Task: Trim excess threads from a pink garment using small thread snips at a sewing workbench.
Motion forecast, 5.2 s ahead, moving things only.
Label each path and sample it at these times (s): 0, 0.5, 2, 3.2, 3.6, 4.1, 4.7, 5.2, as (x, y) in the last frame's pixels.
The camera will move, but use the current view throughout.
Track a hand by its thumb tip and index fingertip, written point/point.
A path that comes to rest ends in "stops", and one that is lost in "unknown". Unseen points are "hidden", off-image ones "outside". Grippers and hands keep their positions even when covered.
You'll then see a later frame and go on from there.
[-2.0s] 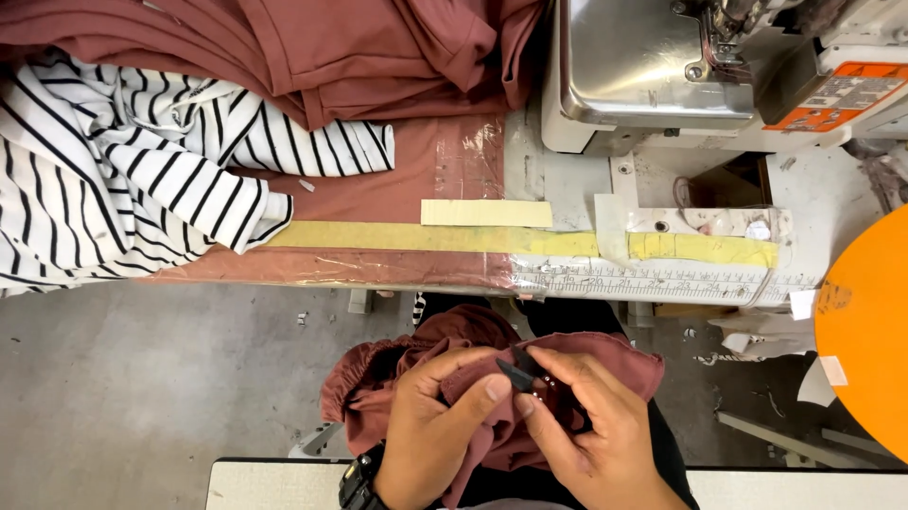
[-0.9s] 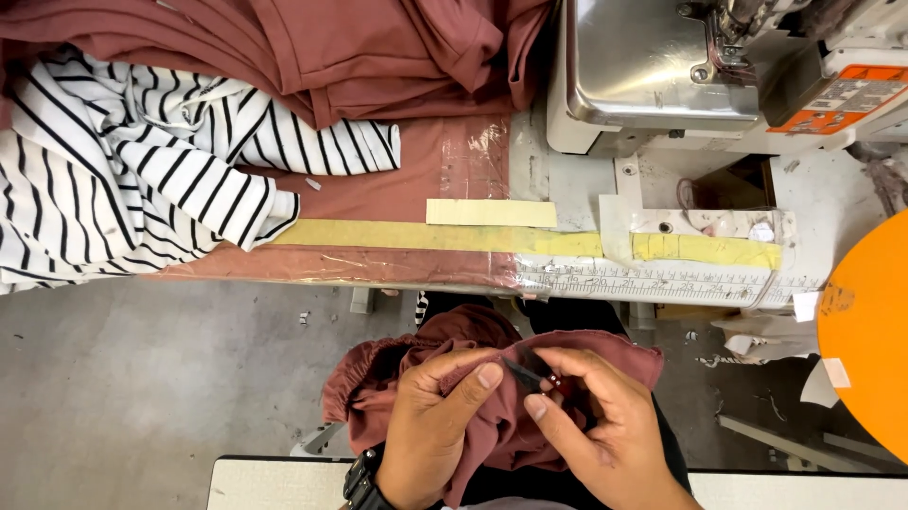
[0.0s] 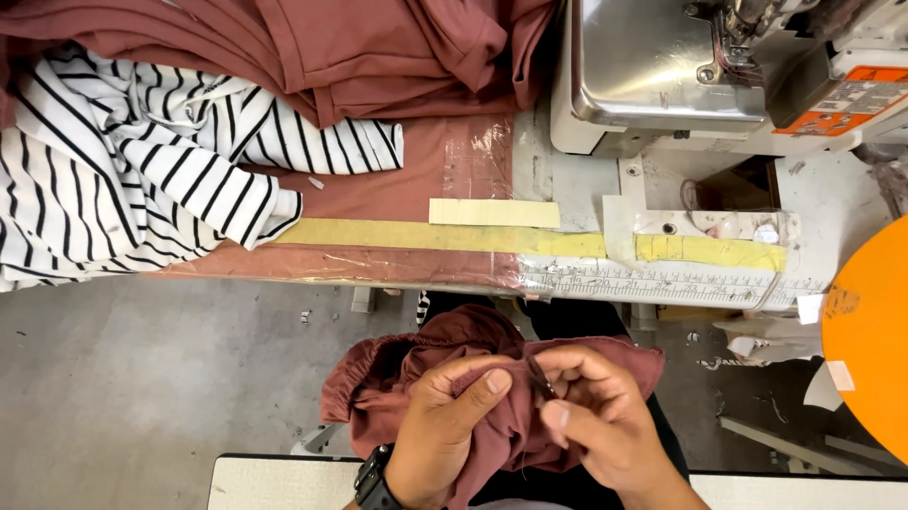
pink garment: (502, 407) (505, 397) (491, 391) (498, 395) (502, 395) (500, 395) (505, 396) (509, 407)
small black thread snips: (543, 382) (582, 370) (541, 368) (538, 373) (525, 364) (533, 371) (529, 365) (588, 392)
left hand: (501, 383)/(517, 368) (472, 367)/(491, 353) (440, 349)/(458, 348) (480, 364)/(459, 361) (495, 367)/(466, 366) (491, 363)/(463, 360) (496, 370)/(469, 364) (515, 386)/(516, 361)
right hand: (551, 410)/(539, 364) (557, 388)/(561, 338) (534, 392)/(547, 342) (529, 391)/(544, 346) (537, 391)/(531, 352) (534, 392)/(545, 348) (538, 389)/(542, 349) (543, 391)/(544, 352)

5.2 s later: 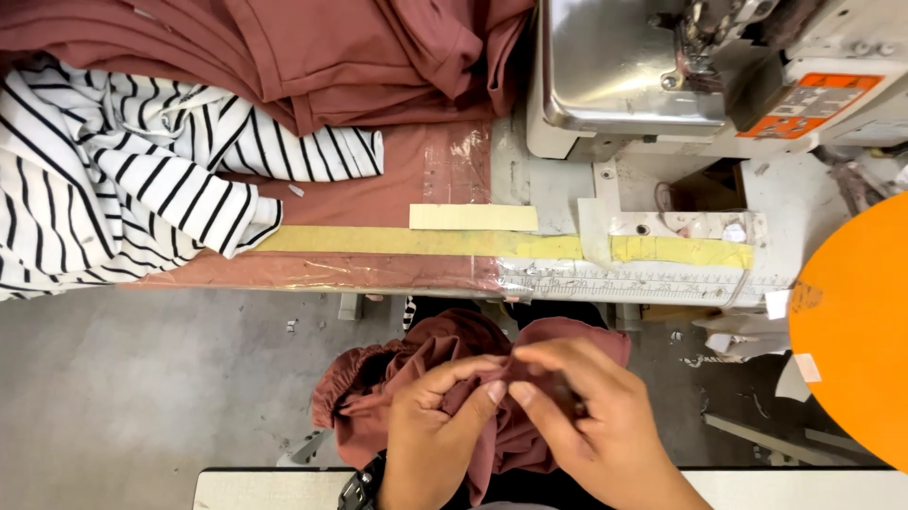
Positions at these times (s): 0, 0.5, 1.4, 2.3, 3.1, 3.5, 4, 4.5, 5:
pink garment: (490, 414) (501, 422) (471, 414) (490, 427) (486, 420) stops
small black thread snips: (565, 397) (556, 399) (545, 440) (566, 382) (538, 394) (527, 393) (528, 393) (527, 394) (515, 392)
left hand: (496, 393)/(497, 368) (500, 392)/(502, 379) (511, 395)/(514, 370) (487, 407)/(482, 393) (481, 395)/(493, 381) (480, 394)/(493, 380) (483, 394)/(493, 381) (480, 394)/(490, 379) (479, 391)/(489, 374)
right hand: (523, 397)/(522, 358) (530, 394)/(524, 370) (516, 438)/(510, 444) (538, 384)/(535, 388) (531, 420)/(533, 363) (525, 421)/(528, 366) (524, 422)/(529, 368) (517, 420)/(519, 369) (520, 416)/(510, 369)

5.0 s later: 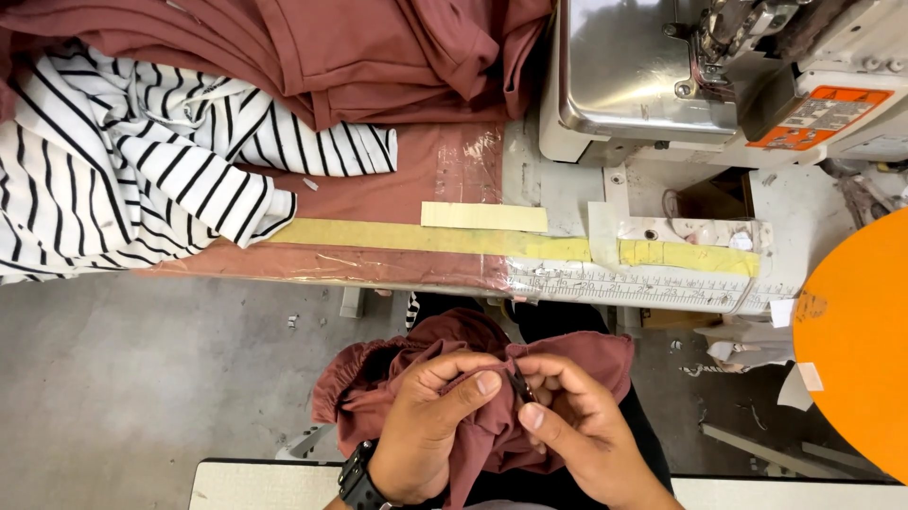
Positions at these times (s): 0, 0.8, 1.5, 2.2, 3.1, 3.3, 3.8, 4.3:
pink garment: (491, 414) (492, 413) (493, 413) (494, 412) (492, 416) (494, 411) (511, 424) (522, 427)
small black thread snips: (525, 390) (540, 391) (541, 389) (538, 381) (536, 379) (556, 382) (570, 393) (582, 390)
left hand: (489, 387)/(500, 371) (487, 385)/(499, 367) (488, 386)/(500, 369) (489, 384)/(504, 364) (490, 384)/(507, 373) (488, 383)/(504, 370) (512, 392)/(513, 372) (537, 362)/(539, 342)
right hand: (529, 414)/(520, 367) (534, 415)/(540, 364) (536, 412)/(542, 362) (529, 411)/(534, 362) (529, 408)/(534, 363) (547, 403)/(542, 363) (536, 389)/(530, 370) (541, 395)/(546, 399)

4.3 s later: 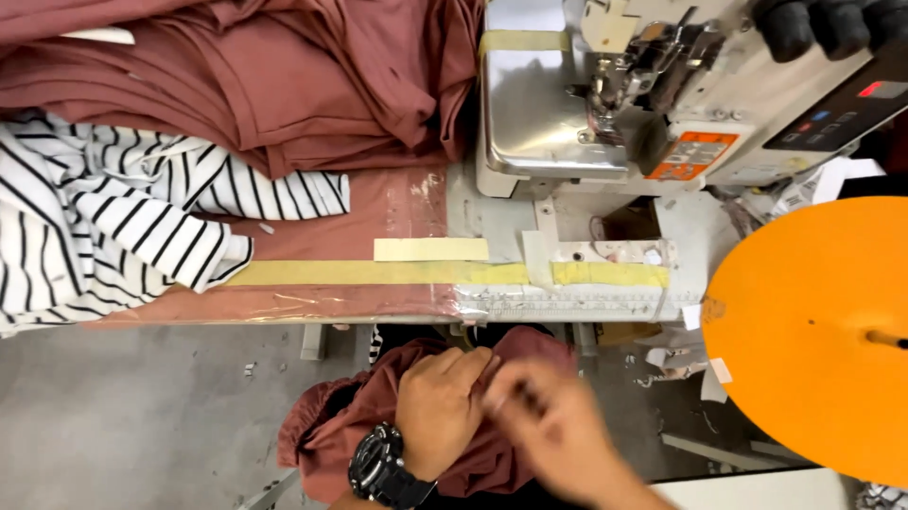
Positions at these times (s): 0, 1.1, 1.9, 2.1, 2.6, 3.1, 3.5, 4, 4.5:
pink garment: (480, 439) (486, 414) (475, 424) (470, 421) (473, 416) (461, 420) stops
small black thread snips: (529, 398) (624, 404) (571, 396) (565, 384) (574, 377) (503, 402) (499, 402) (501, 398) (501, 394)
left hand: (490, 378)/(491, 359) (485, 366)/(474, 345) (454, 400)/(465, 387) (444, 396)/(451, 388) (452, 404)/(471, 394) (454, 401)/(471, 390) (454, 408)/(470, 392) (454, 406)/(470, 396) (447, 401)/(463, 385)
right hand: (494, 406)/(499, 410) (583, 419)/(580, 417) (525, 403)/(523, 359) (523, 384)/(524, 388) (542, 378)/(538, 385) (501, 426)/(502, 377) stops

